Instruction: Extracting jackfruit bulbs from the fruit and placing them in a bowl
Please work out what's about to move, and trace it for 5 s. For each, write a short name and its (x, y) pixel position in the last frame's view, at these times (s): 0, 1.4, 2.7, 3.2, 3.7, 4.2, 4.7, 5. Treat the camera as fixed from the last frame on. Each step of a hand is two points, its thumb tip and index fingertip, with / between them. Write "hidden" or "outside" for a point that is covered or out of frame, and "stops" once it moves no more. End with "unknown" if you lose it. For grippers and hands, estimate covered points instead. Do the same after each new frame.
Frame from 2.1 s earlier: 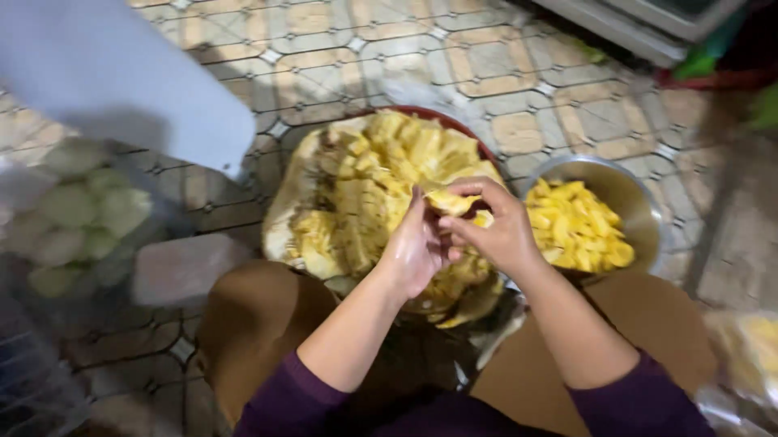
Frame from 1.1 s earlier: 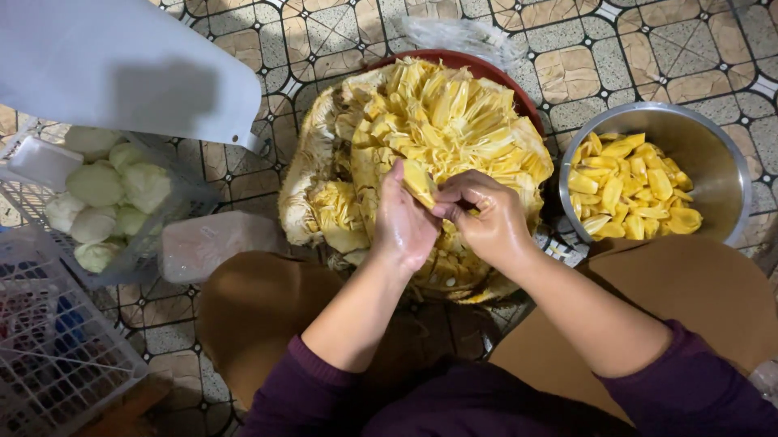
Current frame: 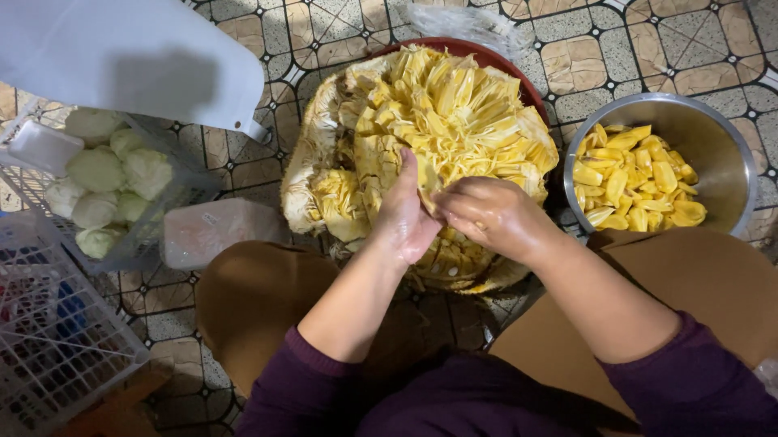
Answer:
yellow jackfruit bulb: (427, 194) (426, 181) (466, 187) (466, 193) (467, 188) (467, 188) (447, 173) (464, 176)
left hand: (397, 147)/(442, 162) (406, 147)/(434, 157) (469, 201)/(465, 148) (455, 207)/(473, 146) (462, 200)/(464, 141) (452, 202)/(467, 142) (463, 187)/(448, 131) (477, 198)/(463, 147)
right hand: (443, 212)/(440, 207) (449, 194)/(448, 199) (482, 174)/(477, 170) (476, 188)/(476, 187) (482, 170)/(475, 171) (483, 168)/(480, 170) (501, 149)/(489, 145) (479, 162)/(482, 165)

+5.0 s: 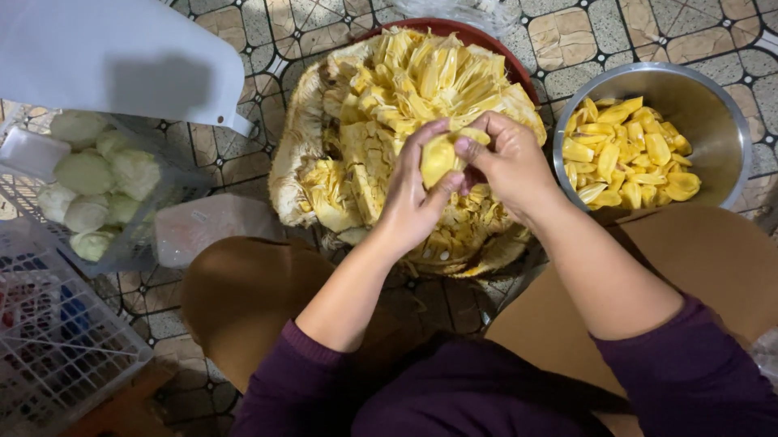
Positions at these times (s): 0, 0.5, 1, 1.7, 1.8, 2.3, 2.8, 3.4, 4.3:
yellow jackfruit bulb: (442, 155) (421, 148) (441, 148) (457, 147) (453, 161) (453, 150) (413, 162) (441, 166) (441, 156)
left hand: (456, 177)/(439, 125) (407, 130)/(415, 120) (415, 138)/(401, 112) (453, 158)/(452, 151) (451, 152)/(460, 152) (465, 166)/(457, 158) (414, 139)/(449, 147) (456, 179)/(453, 198) (450, 172)/(452, 178)
right hand: (459, 141)/(461, 143) (464, 144)/(461, 141) (513, 119)/(507, 96) (467, 135)/(464, 134) (465, 134)/(466, 140) (474, 136)/(472, 145) (488, 160)/(488, 124) (456, 155)/(457, 157) (487, 126)/(480, 134)

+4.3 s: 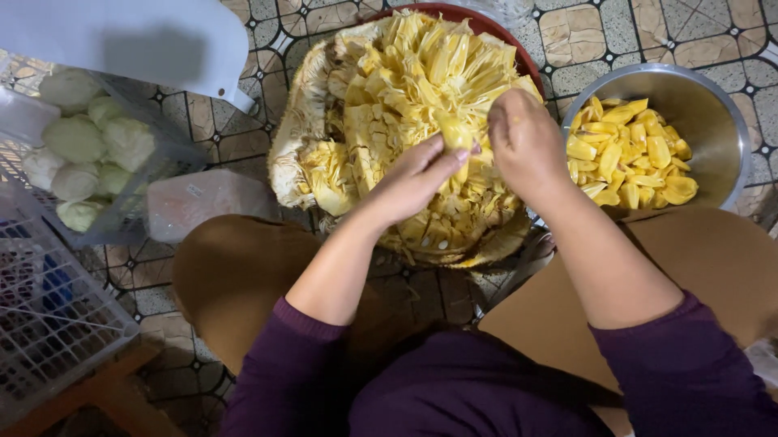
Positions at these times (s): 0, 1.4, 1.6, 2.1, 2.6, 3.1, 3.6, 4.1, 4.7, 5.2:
yellow jackfruit bulb: (456, 141) hidden hidden (510, 158) (456, 175) (442, 170) (439, 168) (440, 154) (405, 145) (439, 161)
left hand: (465, 156)/(464, 164) (460, 150)/(447, 176) (442, 138)/(448, 159) (465, 144)/(478, 174) (465, 164)/(477, 116) (447, 137)/(443, 134) (442, 135)/(443, 143) (460, 132)/(450, 131) (392, 111)/(418, 122) (431, 135)/(435, 133)
right hand: (502, 114)/(494, 122) (482, 124)/(477, 128) (474, 143)/(470, 114) (527, 120)/(536, 122) (519, 151)/(511, 119) (463, 164)/(462, 150) (461, 157)/(453, 160) (478, 140)/(461, 145) (529, 107)/(520, 123) (442, 142)/(444, 146)

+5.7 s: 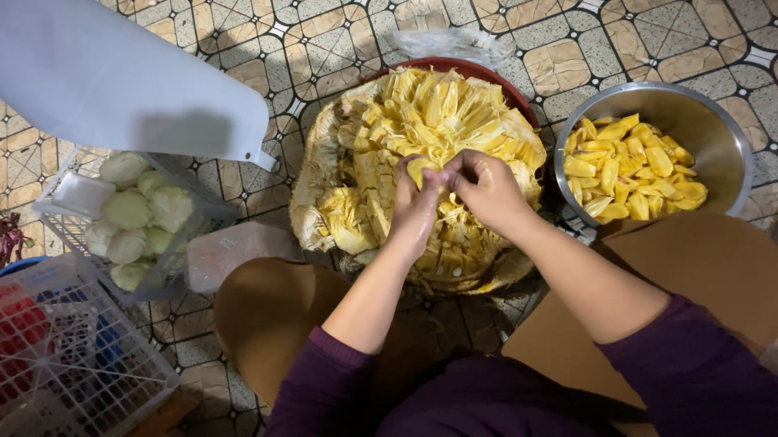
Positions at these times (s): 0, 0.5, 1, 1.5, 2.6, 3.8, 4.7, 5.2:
yellow jackfruit bulb: (422, 172) (399, 189) (435, 166) (469, 170) (505, 187) hidden hidden hidden
yellow jackfruit bulb: hidden hidden hidden hidden hidden hidden (435, 143) (445, 164)
left hand: (434, 169)/(426, 164) (385, 165)/(408, 156) (436, 177)/(428, 161) (455, 185)/(448, 168) (509, 232)/(502, 195) (421, 233)/(413, 221) (446, 167)/(431, 152) (450, 180)/(440, 164)
right hand: (444, 173)/(444, 177) (497, 138)/(485, 146) (452, 167)/(447, 148) (470, 185)/(467, 167) (493, 173)/(491, 163) (416, 151)/(422, 146) (448, 142)/(456, 131) (475, 161)/(477, 152)

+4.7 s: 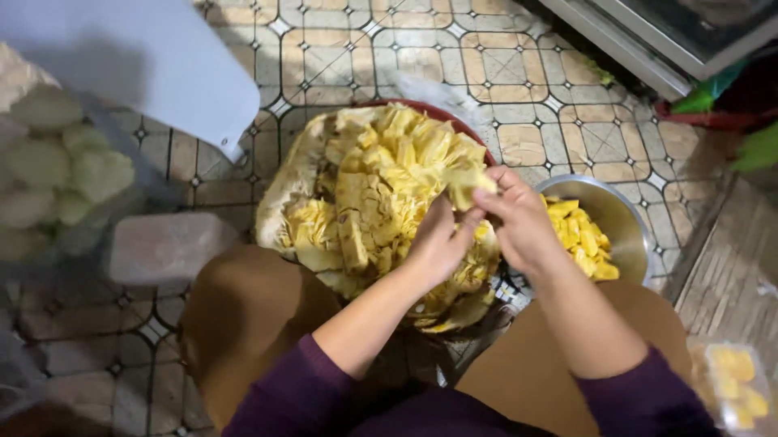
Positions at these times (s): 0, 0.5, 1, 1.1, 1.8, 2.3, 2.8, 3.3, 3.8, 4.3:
yellow jackfruit bulb: (464, 186) (463, 206) (455, 196) (454, 196) (439, 203) (457, 210) (441, 207) (430, 207) (448, 218) (459, 209)
left hand: (478, 210)/(458, 192) (475, 222)/(456, 205) (474, 210)/(458, 201) (470, 206)/(458, 203) (453, 193)/(447, 203) (491, 216)/(481, 225) (461, 199)/(462, 206) (444, 188)/(444, 202) (474, 233)/(459, 225) (479, 212)/(473, 223)
right hand: (474, 187)/(482, 180) (487, 210)/(489, 202) (480, 191)/(485, 189) (477, 193)/(478, 192) (466, 213)/(464, 212) (491, 189)/(483, 194) (477, 200)/(473, 187) (457, 209)/(458, 206) (501, 188)/(496, 187) (478, 213)/(470, 199)

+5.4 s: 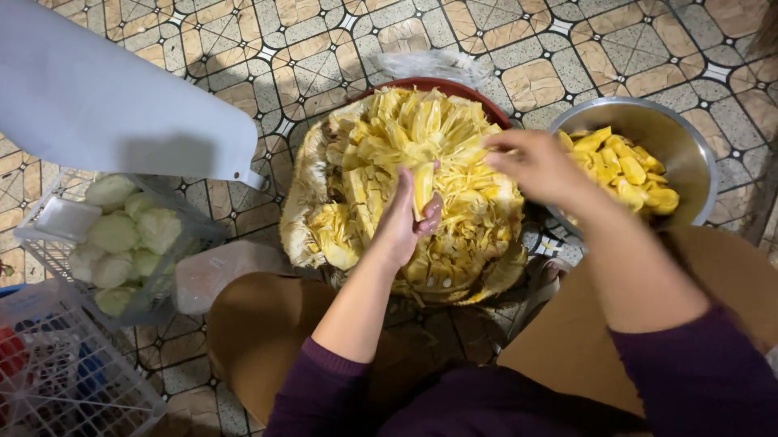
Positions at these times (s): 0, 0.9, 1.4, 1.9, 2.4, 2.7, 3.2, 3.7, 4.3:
yellow jackfruit bulb: (422, 188) (435, 194) (423, 187) (429, 185) (395, 174) (411, 184) (414, 180) (421, 181) (431, 196)
left hand: (400, 166)/(434, 168) (457, 209)/(436, 194) (413, 171)/(418, 177) (440, 191)/(421, 178) (379, 164)/(414, 175) (400, 166)/(419, 174) (412, 172)/(417, 172) (407, 173)/(415, 174) (419, 179)/(420, 168)
right hand: (491, 161)/(487, 147) (446, 177)/(439, 182) (448, 156)/(441, 169) (441, 178)/(440, 179) (458, 170)/(462, 165) (440, 158)/(439, 157) (439, 156)/(443, 168) (437, 175)/(435, 180) (455, 160)/(442, 172)

